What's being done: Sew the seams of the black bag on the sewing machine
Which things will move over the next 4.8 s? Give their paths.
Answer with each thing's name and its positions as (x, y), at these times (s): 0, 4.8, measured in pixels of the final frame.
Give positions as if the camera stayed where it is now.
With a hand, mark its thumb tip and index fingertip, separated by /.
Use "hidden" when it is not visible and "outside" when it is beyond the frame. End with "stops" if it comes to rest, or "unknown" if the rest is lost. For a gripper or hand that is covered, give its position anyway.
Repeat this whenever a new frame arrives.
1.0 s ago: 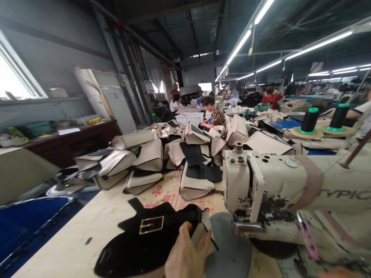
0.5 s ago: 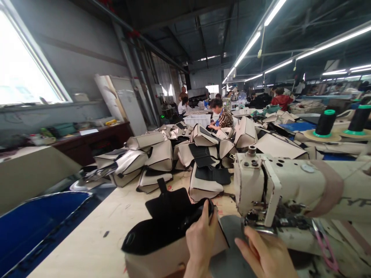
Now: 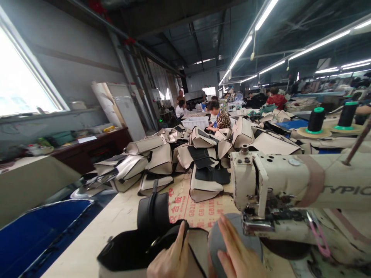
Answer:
beige and black handbag with buckle strap: (154, 249) outside
right hand: (223, 249)/(216, 223) (259, 260)/(245, 241)

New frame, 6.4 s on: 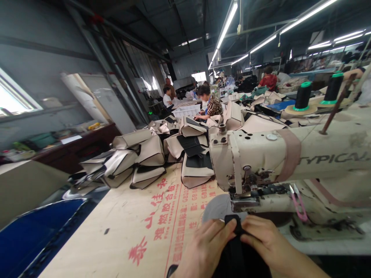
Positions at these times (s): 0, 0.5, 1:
right hand: (241, 238)/(241, 242) (247, 233)/(238, 220) (248, 228)/(239, 221)

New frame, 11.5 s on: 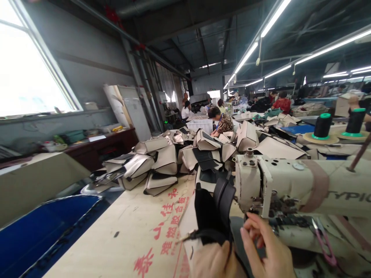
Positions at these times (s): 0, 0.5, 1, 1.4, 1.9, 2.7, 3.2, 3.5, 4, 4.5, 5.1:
beige and black handbag with buckle strap: (213, 228) (227, 256) outside outside outside outside (232, 250) (227, 251) (221, 261) (217, 258) (223, 253)

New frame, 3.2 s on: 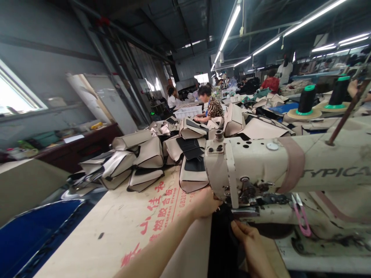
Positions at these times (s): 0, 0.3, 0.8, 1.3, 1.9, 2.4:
beige and black handbag with buckle strap: (209, 246) (204, 247) (197, 259) (194, 256) (199, 250) (199, 244)
right hand: (231, 223)/(224, 225) (232, 219)/(227, 218) (232, 222)/(228, 225) (231, 221)/(225, 221) (234, 220)/(233, 220) (234, 214)/(226, 217)

